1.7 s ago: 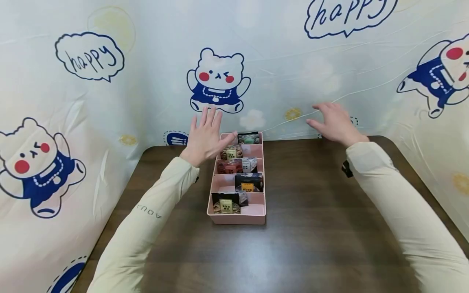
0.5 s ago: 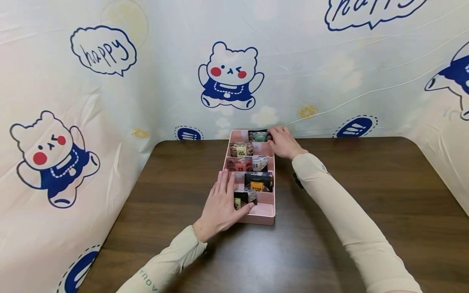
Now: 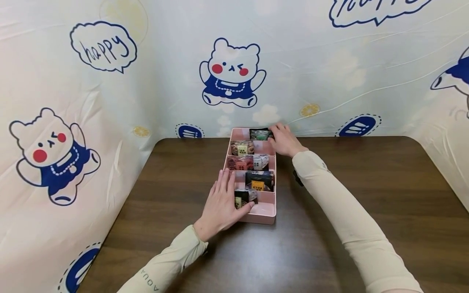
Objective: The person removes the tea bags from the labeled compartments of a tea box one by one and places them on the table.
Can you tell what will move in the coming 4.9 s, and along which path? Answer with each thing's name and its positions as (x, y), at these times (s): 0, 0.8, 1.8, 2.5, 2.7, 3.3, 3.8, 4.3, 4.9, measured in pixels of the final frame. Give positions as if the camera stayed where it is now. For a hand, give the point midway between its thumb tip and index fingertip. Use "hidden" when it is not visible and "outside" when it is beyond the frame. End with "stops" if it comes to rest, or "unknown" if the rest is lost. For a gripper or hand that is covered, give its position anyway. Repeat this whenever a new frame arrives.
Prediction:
green-label tea bag: (260, 135) (260, 135) (260, 135) (265, 129) (266, 129) (275, 131) (288, 134) (293, 138) (292, 153)
right hand: (262, 133) (261, 140) (262, 133) (268, 123) (269, 123) (278, 124) (291, 126) (297, 130) (294, 144)

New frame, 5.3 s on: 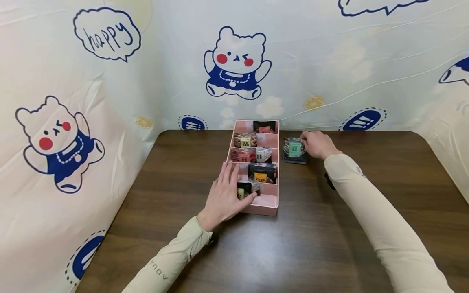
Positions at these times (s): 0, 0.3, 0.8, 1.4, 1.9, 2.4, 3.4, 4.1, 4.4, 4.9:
right hand: (296, 140) (296, 142) (297, 143) (298, 140) (298, 139) (288, 130) (265, 124) (265, 126) (265, 129) (264, 130)

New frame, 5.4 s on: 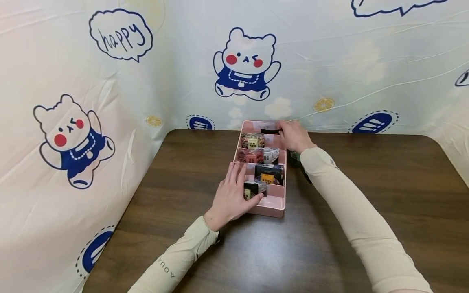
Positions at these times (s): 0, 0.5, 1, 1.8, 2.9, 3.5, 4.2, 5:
red-label tea bag: (270, 131) (271, 129) (279, 124) (310, 130) (339, 148) (339, 154) stops
right hand: (272, 130) (273, 125) (282, 117) (313, 119) (339, 134) (339, 142) stops

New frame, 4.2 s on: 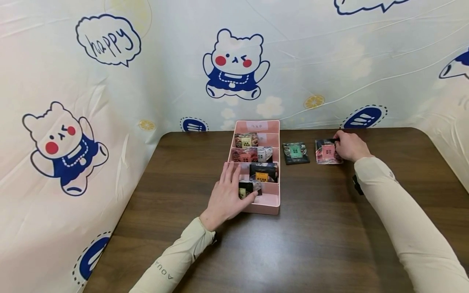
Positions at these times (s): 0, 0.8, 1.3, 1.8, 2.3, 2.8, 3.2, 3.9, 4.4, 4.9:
right hand: (330, 140) (330, 141) (331, 141) (324, 137) (291, 131) (257, 132) (250, 136) (246, 138) stops

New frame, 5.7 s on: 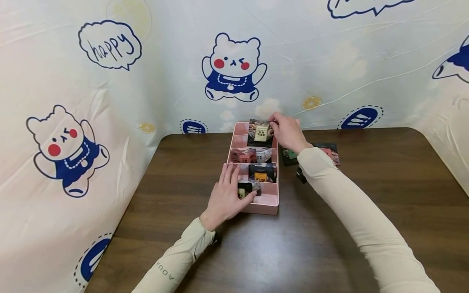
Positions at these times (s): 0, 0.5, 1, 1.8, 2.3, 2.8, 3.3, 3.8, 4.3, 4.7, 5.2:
pale yellow-label tea bag: (261, 133) (286, 134) (321, 137) (357, 150) (360, 153) (357, 156) stops
right hand: (263, 122) (289, 123) (325, 127) (361, 139) (365, 142) (364, 142) (339, 133) (295, 132) (266, 147) (262, 150) (263, 152)

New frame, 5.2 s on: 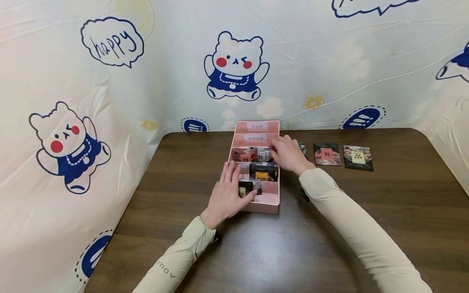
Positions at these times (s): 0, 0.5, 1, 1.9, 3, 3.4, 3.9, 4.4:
white-label tea bag: (264, 155) (264, 154) (263, 154) (268, 140) (296, 138) (298, 148) (298, 167) (297, 178)
right hand: (264, 151) (263, 152) (263, 149) (274, 136) (303, 131) (305, 140) (302, 157) (301, 169)

